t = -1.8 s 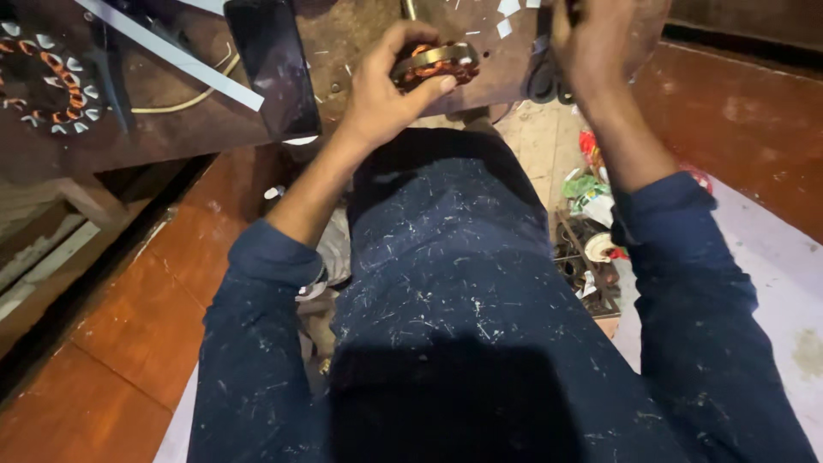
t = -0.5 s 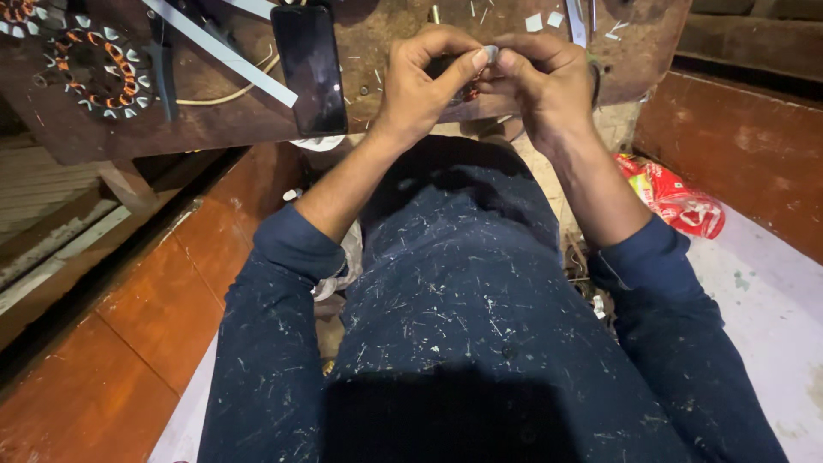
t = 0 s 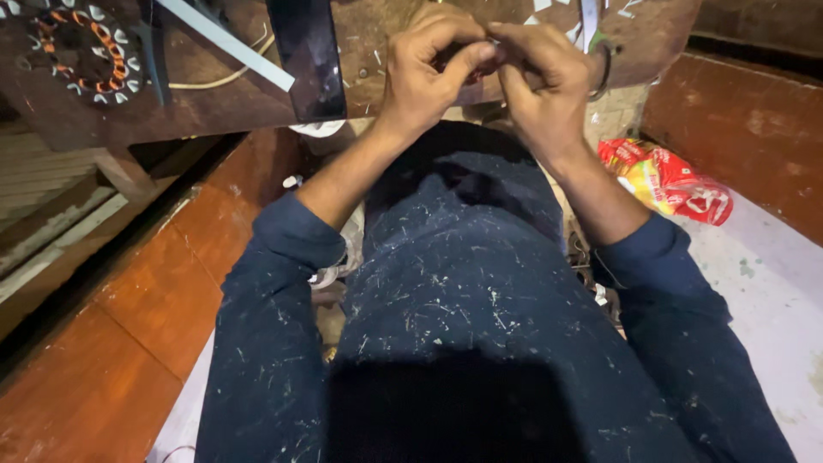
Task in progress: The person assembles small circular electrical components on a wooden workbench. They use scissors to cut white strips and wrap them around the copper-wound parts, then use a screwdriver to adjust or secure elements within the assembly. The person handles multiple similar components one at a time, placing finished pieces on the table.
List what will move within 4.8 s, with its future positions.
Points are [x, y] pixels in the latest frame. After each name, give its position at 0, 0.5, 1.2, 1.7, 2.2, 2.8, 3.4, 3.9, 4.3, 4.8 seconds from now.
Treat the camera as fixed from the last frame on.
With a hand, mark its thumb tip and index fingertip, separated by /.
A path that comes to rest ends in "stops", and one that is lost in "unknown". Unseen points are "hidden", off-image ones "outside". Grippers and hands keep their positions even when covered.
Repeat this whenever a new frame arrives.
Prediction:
copper-wound stator with shaft: [468, 62] [449, 63] [448, 60] [456, 59] [463, 51] [484, 88] [472, 86] [464, 64] [469, 65] [461, 66]
small white paper piece: [492, 42] [465, 69] [454, 62] [470, 49] [477, 71] [485, 96] hidden hidden hidden hidden
left hand: [483, 58]/[474, 43] [448, 78]/[450, 41] [455, 69]/[454, 40] [458, 73]/[462, 35] [459, 67]/[469, 31] [478, 103]/[475, 61] [464, 106]/[455, 65] [465, 68]/[457, 23] [461, 69]/[466, 37] [459, 75]/[458, 45]
right hand: [511, 64]/[504, 34] [482, 78]/[473, 66] [481, 76]/[466, 65] [492, 74]/[474, 58] [500, 77]/[480, 63] [493, 89]/[501, 47] [484, 98]/[493, 63] [583, 1]/[584, 12] [502, 44]/[518, 24] [492, 52]/[506, 37]

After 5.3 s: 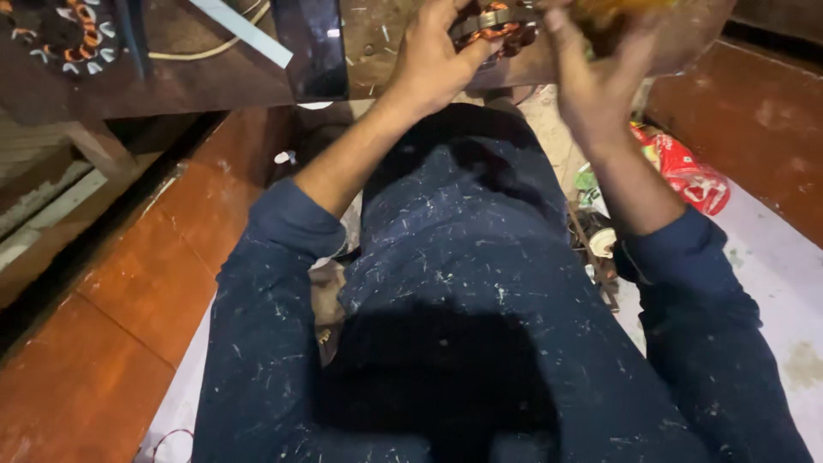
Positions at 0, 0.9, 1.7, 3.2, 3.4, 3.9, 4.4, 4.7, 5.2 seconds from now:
copper-wound stator with shaft: [495, 28] [497, 31] [491, 25] [493, 25] [493, 22] [489, 25] [490, 19] [490, 30] [503, 64]
small white paper piece: hidden outside [510, 24] [517, 24] [508, 24] [513, 23] [507, 48] [504, 61] [499, 81]
left hand: [492, 40]/outside [484, 32]/outside [494, 31]/[497, 2] [502, 30]/outside [499, 31]/outside [502, 32]/outside [500, 28]/outside [498, 36]/[505, 4] [502, 90]/[501, 52]
right hand: [558, 19]/outside [598, 7]/outside [545, 38]/[538, 27] [527, 48]/[530, 20] [534, 53]/[525, 28] [528, 48]/[530, 24] [530, 48]/[526, 20] [526, 62]/[519, 29] [516, 84]/[529, 50]

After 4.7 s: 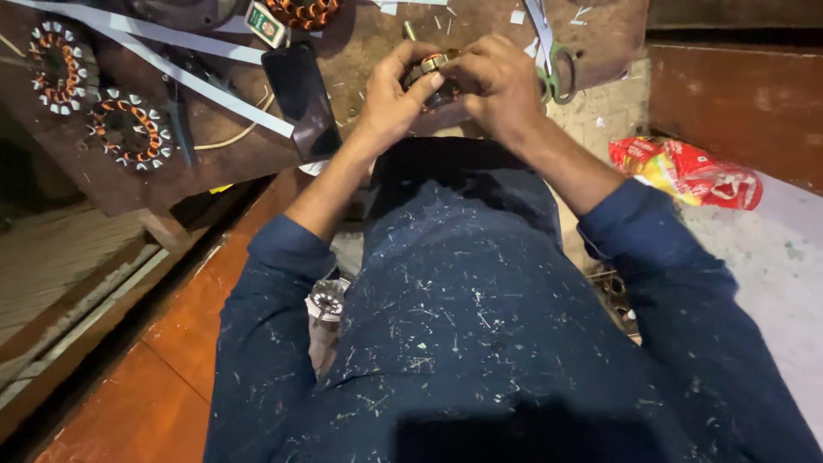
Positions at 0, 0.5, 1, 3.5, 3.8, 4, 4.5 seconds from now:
copper-wound stator with shaft: [432, 72] [447, 95] [446, 83] [436, 68] stops
small white paper piece: [449, 92] [452, 109] [446, 94] hidden hidden hidden hidden
left hand: [439, 75]/[439, 51] [452, 115]/[440, 86] [451, 103]/[438, 69] [435, 84]/[427, 51] [439, 86]/[431, 48] [436, 80]/[426, 50] [432, 77]/[428, 45]
right hand: [467, 89]/[450, 65] [465, 109]/[465, 79] [466, 95]/[461, 83] outside [509, 1]/outside [477, 40]/[494, 14] [462, 55]/[468, 32]

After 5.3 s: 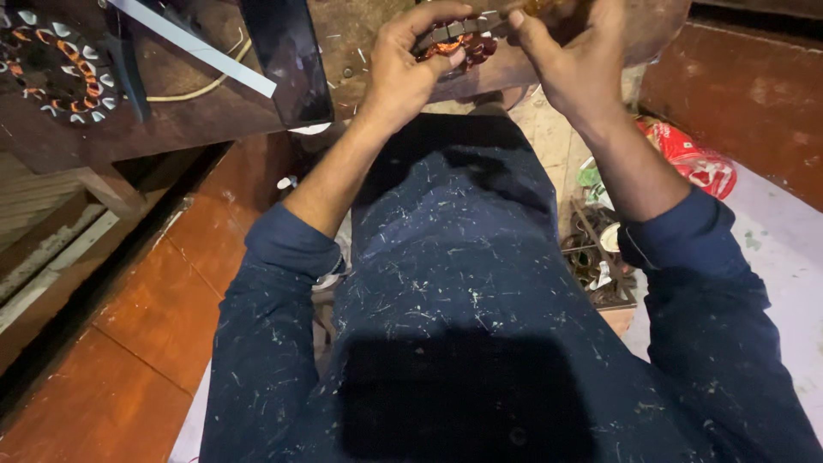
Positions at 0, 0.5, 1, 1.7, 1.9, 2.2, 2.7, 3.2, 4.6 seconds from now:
copper-wound stator with shaft: [457, 39] [452, 38] [440, 40] [448, 30] [446, 33] [449, 30] [452, 41] [461, 72] [446, 37]
yellow-handled screwdriver: [536, 8] [515, 6] hidden hidden hidden hidden hidden hidden hidden
small white paper piece: hidden hidden hidden [476, 34] [464, 36] [465, 30] [468, 40] [467, 79] hidden
left hand: [458, 55]/[464, 11] [458, 49]/[465, 10] [439, 53]/[441, 10] [453, 48]/[451, 9] [452, 43]/[451, 13] [457, 38]/[452, 7] [462, 56]/[461, 25] [467, 99]/[465, 62] [455, 50]/[438, 3]
right hand: [519, 9]/outside [487, 21]/[515, 4] outside [489, 43]/[488, 32] [488, 46]/[480, 39] [486, 44]/[475, 37] [483, 45]/[490, 13] [481, 84]/[483, 45] unknown

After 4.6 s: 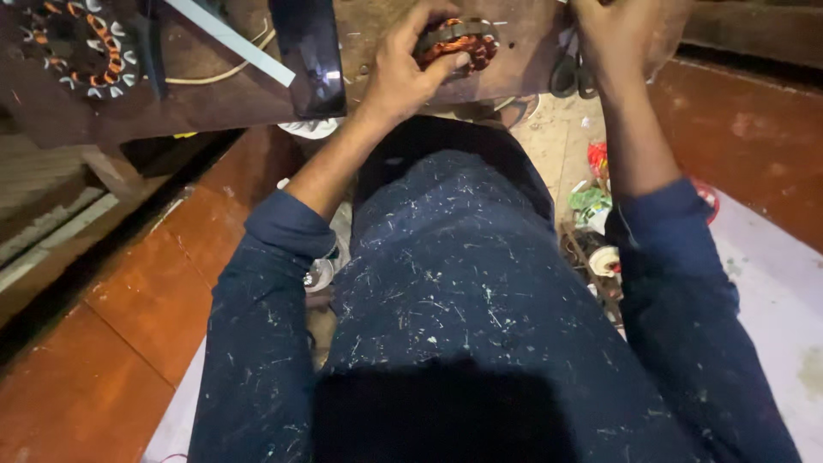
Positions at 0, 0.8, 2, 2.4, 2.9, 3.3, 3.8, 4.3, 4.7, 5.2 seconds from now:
copper-wound stator with shaft: [458, 42] [454, 39] [457, 41] [462, 35] [463, 34] [466, 33] [477, 59] [469, 80] [474, 76] [494, 36]
small white paper piece: hidden hidden hidden [490, 34] [479, 32] [479, 28] [485, 61] [478, 91] [479, 82] [492, 51]
left hand: [466, 55]/[453, 10] [462, 44]/[451, 13] [450, 48]/[436, 19] [463, 47]/[450, 11] [465, 39]/[463, 10] [468, 38]/[453, 9] [476, 67]/[476, 33] [476, 100]/[465, 66] [474, 100]/[475, 57] [494, 42]/[501, 5]

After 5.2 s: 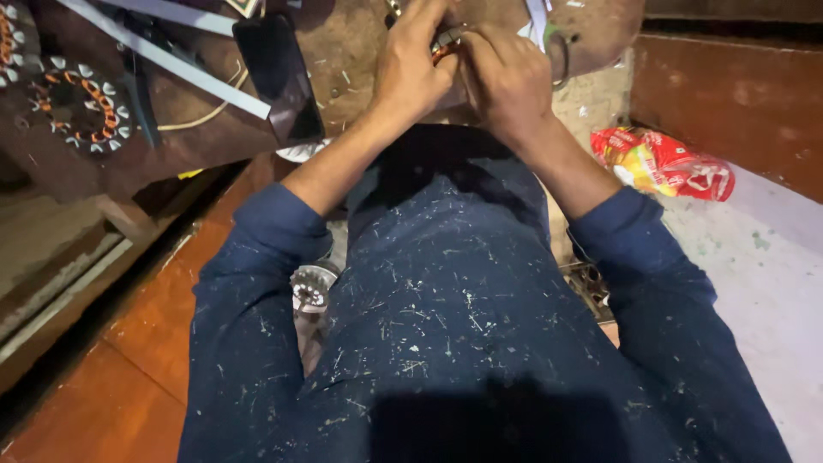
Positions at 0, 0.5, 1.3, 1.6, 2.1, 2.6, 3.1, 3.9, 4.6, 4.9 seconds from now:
copper-wound stator with shaft: [446, 45] [436, 39] [436, 58] [436, 55] [437, 59] [442, 62] [429, 66] [418, 69] [417, 77] [420, 78]
small white paper piece: [445, 60] [453, 25] [468, 50] [469, 44] [466, 47] [467, 45] [461, 61] [439, 65] stops
left hand: [449, 51]/[447, 15] [439, 40]/outside [460, 51]/[455, 44] [458, 47]/[452, 43] [458, 54]/[453, 50] [459, 53]/[457, 45] [435, 73]/[428, 39] [429, 85]/[423, 67] [434, 81]/[426, 71] [437, 82]/[431, 75]
right hand: [468, 57]/[469, 37] [465, 45]/[476, 34] [477, 52]/[477, 44] [478, 51]/[472, 37] [476, 49]/[470, 38] [470, 56]/[469, 34] [477, 64]/[479, 52] [462, 77]/[451, 67] [462, 72]/[446, 71] [457, 72]/[443, 70]

